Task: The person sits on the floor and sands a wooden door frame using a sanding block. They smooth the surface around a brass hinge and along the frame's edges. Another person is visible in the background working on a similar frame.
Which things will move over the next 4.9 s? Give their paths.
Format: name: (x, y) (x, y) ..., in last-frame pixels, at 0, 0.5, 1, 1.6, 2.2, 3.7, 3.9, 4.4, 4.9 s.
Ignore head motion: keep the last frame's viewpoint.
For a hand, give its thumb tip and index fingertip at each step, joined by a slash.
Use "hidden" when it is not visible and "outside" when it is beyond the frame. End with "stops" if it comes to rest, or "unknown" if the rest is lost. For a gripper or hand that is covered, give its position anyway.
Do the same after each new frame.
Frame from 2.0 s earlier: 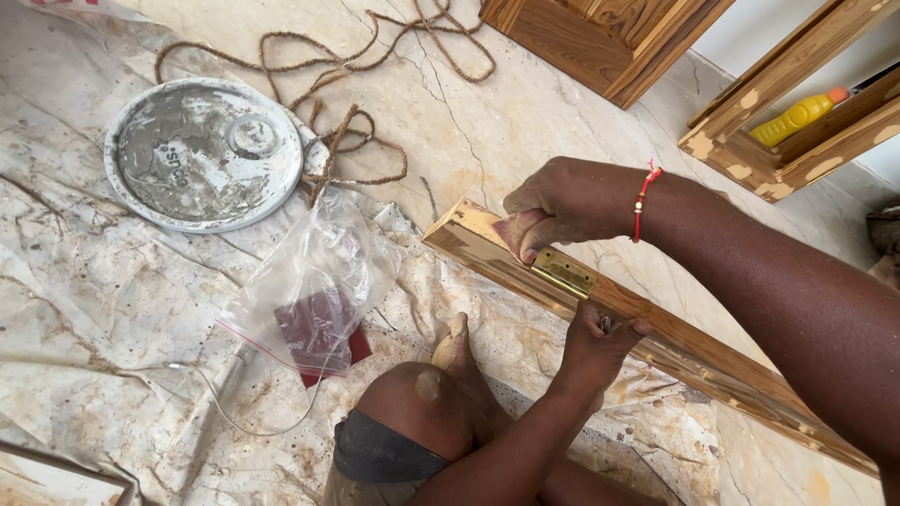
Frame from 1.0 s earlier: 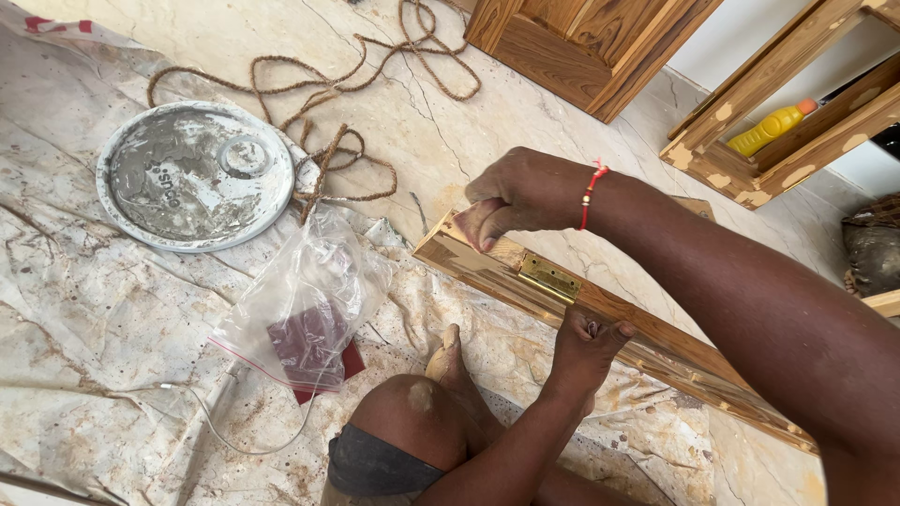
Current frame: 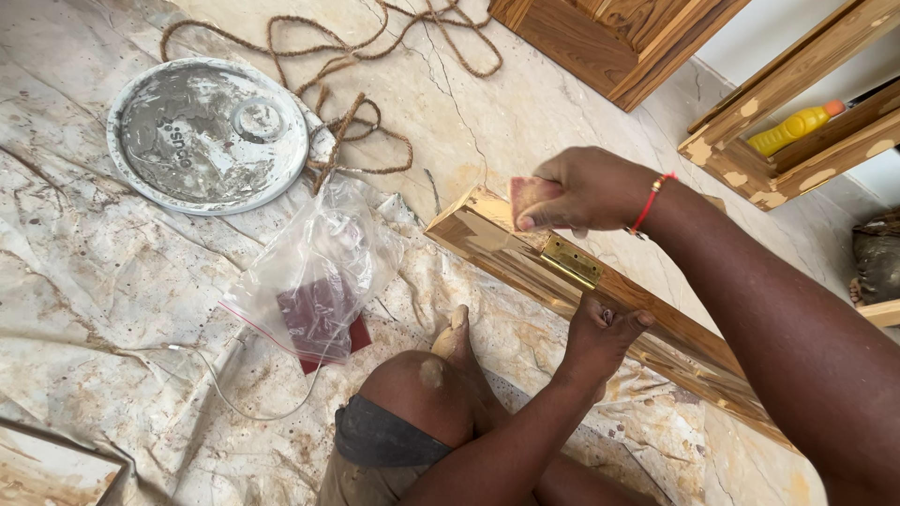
folded piece of sandpaper: (530, 200) (528, 201) (537, 205) (520, 203) (503, 189) (526, 231) (528, 239) (538, 202) (539, 223)
right hand: (517, 233)/(548, 224) (512, 228)/(532, 224) (522, 226)/(540, 225) (508, 231)/(542, 209) (497, 217)/(527, 209) (534, 251)/(541, 224) (533, 255)/(544, 227) (536, 235)/(563, 210) (540, 232)/(567, 209)

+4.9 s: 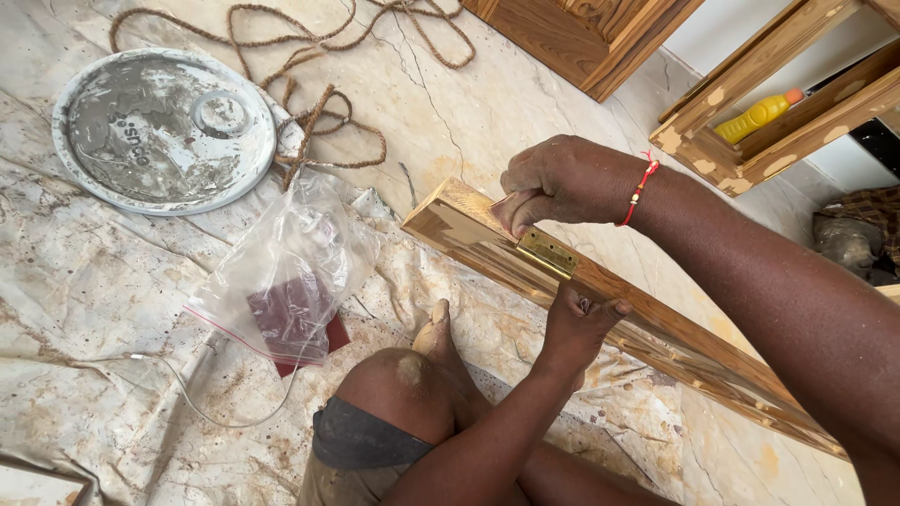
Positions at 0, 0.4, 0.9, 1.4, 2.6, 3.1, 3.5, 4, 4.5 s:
folded piece of sandpaper: (512, 209) (453, 165) (507, 176) (543, 199) (649, 259) (612, 268) (605, 260) (603, 252) (659, 289)
right hand: (513, 219)/(539, 195) (457, 194)/(489, 170) (494, 192)/(524, 183) (526, 220)/(542, 215) (633, 286)/(654, 284) (593, 281)/(611, 284) (587, 266)/(604, 274) (590, 269)/(607, 272) (644, 307)/(671, 314)

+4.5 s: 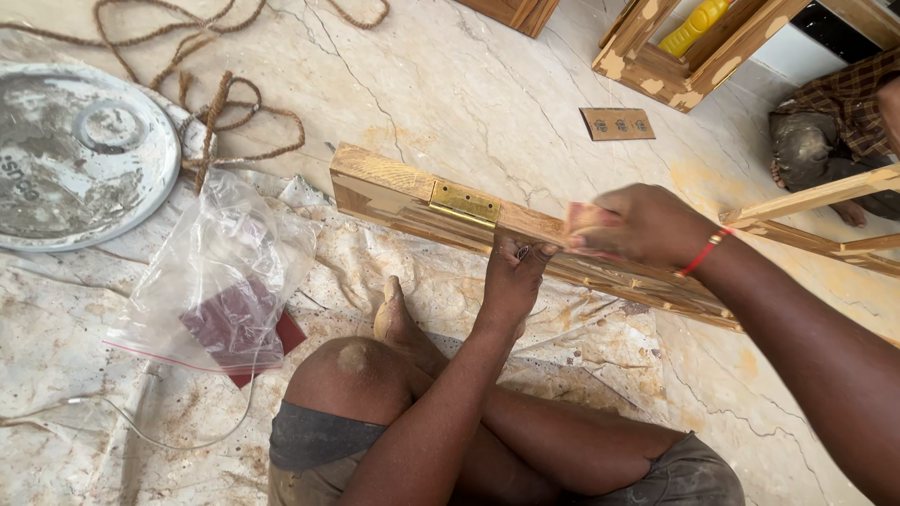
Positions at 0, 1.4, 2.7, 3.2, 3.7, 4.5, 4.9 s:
wooden door frame with brass hinges: (591, 270) (598, 263) (569, 256) (604, 265) stops
folded piece of sandpaper: (586, 222) (745, 287) (600, 231) (529, 189) (750, 308) (856, 313) (856, 329)
left hand: (557, 240)/(533, 215) (544, 231)/(526, 221) (543, 224)/(528, 213) (508, 227)/(530, 212) (538, 228)/(526, 214) (509, 208)/(498, 225) (522, 210)/(501, 228)
right hand: (574, 243)/(604, 244) (752, 313)/(748, 280) (605, 255)/(615, 211) (536, 238)/(544, 192) (738, 326)/(758, 296) (817, 338)/(833, 308) (842, 343)/(854, 312)

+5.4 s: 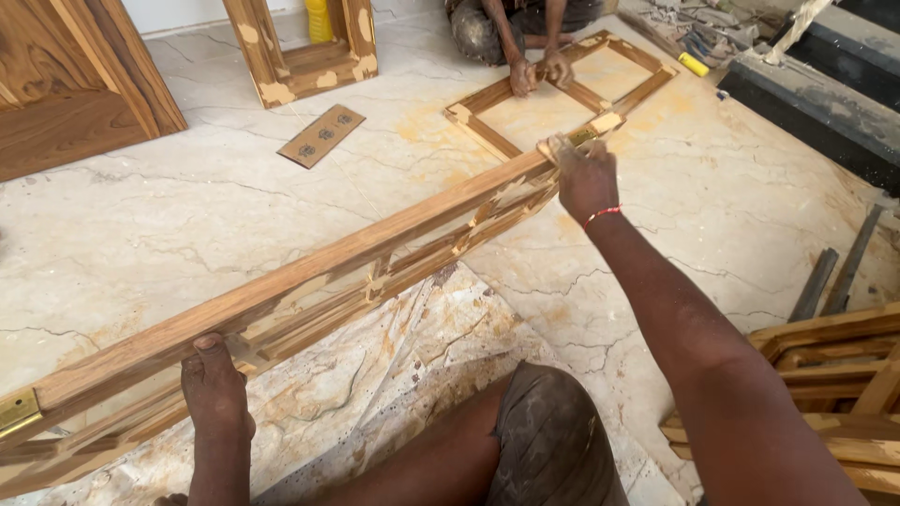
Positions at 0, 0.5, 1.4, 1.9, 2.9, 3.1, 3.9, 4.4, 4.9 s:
wooden door frame with brass hinges: (345, 285) (347, 295) (344, 296) (341, 297) (342, 287) (345, 287) (333, 298) (281, 363) (256, 387)
folded piece of sandpaper: (557, 148) (549, 182) (523, 183) (554, 164) (530, 164) (466, 207) (413, 169) (388, 210) (381, 256)
left hand: (199, 333)/(222, 351) (203, 340)/(221, 350) (202, 332)/(223, 344) (201, 339)/(218, 336) (197, 331)/(216, 328) (203, 331)/(222, 331) (214, 319)/(242, 326) (106, 369)/(177, 351) (99, 396)/(147, 372)
right hand: (559, 177)/(540, 156) (560, 199)/(548, 169) (531, 205)/(528, 188) (551, 183)/(550, 164) (535, 182)/(533, 162) (492, 228)/(465, 204) (424, 178)/(416, 165) (410, 234)/(390, 229) (403, 267)/(387, 267)

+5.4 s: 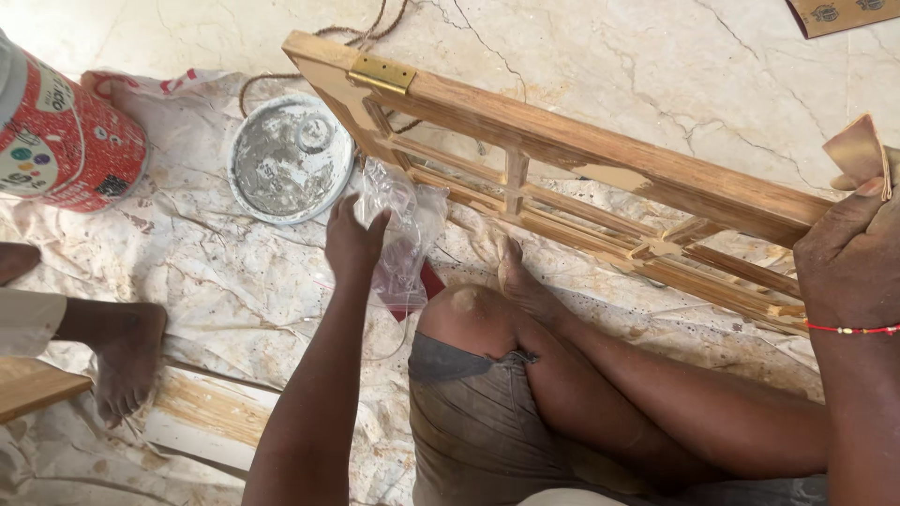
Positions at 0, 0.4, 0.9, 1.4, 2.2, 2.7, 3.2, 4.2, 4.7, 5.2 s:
wooden door frame with brass hinges: (612, 204) (613, 220) (619, 220) (620, 214) (668, 237) (719, 231) (682, 222) (705, 218) (723, 217) (715, 220)
folded piece of sandpaper: (858, 155) (864, 193) (890, 190) (868, 183) (832, 177) (860, 130) outside outside outside outside
clear plastic zip bag: (399, 232) (403, 234) (409, 245) (378, 395) hidden hidden hidden hidden hidden hidden
left hand: (389, 212)/(354, 196) (410, 228)/(354, 197) (407, 227)/(380, 201) (369, 357)/(346, 331) (493, 257)/(496, 227) (774, 220)/(714, 173) (756, 229)/(678, 180) (737, 245)/(674, 187) (747, 238)/(683, 185) (743, 236)/(675, 182)
right hand: (879, 197)/(849, 185) (886, 215)/(863, 199) outside/(871, 231) (886, 221)/(876, 205) (838, 211)/(858, 180) (851, 169)/(880, 132) outside outside outside outside

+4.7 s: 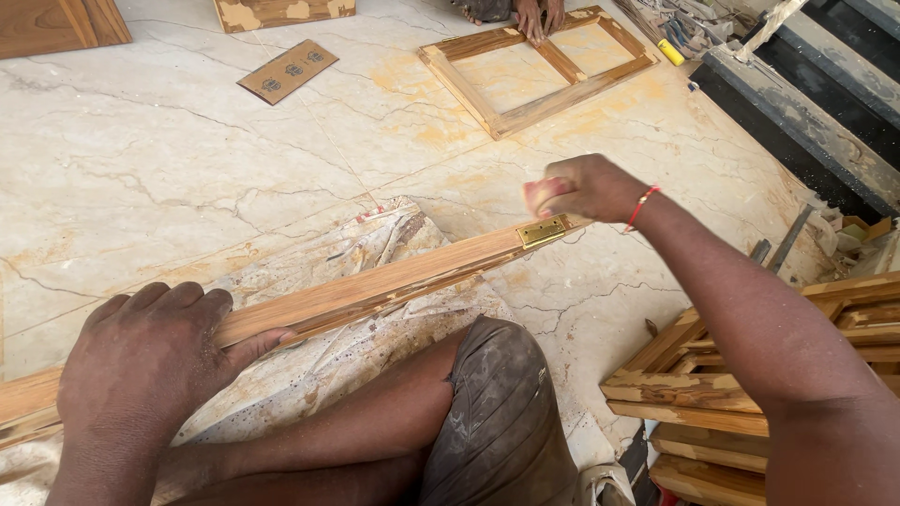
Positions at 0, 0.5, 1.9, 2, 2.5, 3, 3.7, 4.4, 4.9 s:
wooden door frame with brass hinges: (253, 335) (251, 339) (257, 327) (260, 334) (259, 329) (254, 321) (259, 323) (257, 316) (253, 313)
folded piece of sandpaper: (546, 195) (544, 194) (594, 178) (575, 204) (592, 187) (630, 155) (573, 194) (586, 172) (576, 181)
left hand: (278, 341)/(204, 330) (276, 340)/(198, 330) (287, 326)/(204, 321) (289, 328)/(209, 324) (287, 321)/(205, 316) (282, 312)/(197, 311) (283, 307)/(194, 308) (282, 309)/(198, 303) (276, 301)/(186, 300)
right hand: (543, 218)/(556, 205) (548, 210)/(559, 196) (569, 189)/(582, 197) (561, 190)/(580, 201) (572, 190)/(594, 205) (639, 173)/(637, 165) (588, 207)/(566, 183) (594, 210)/(574, 183) (591, 203)/(566, 177)

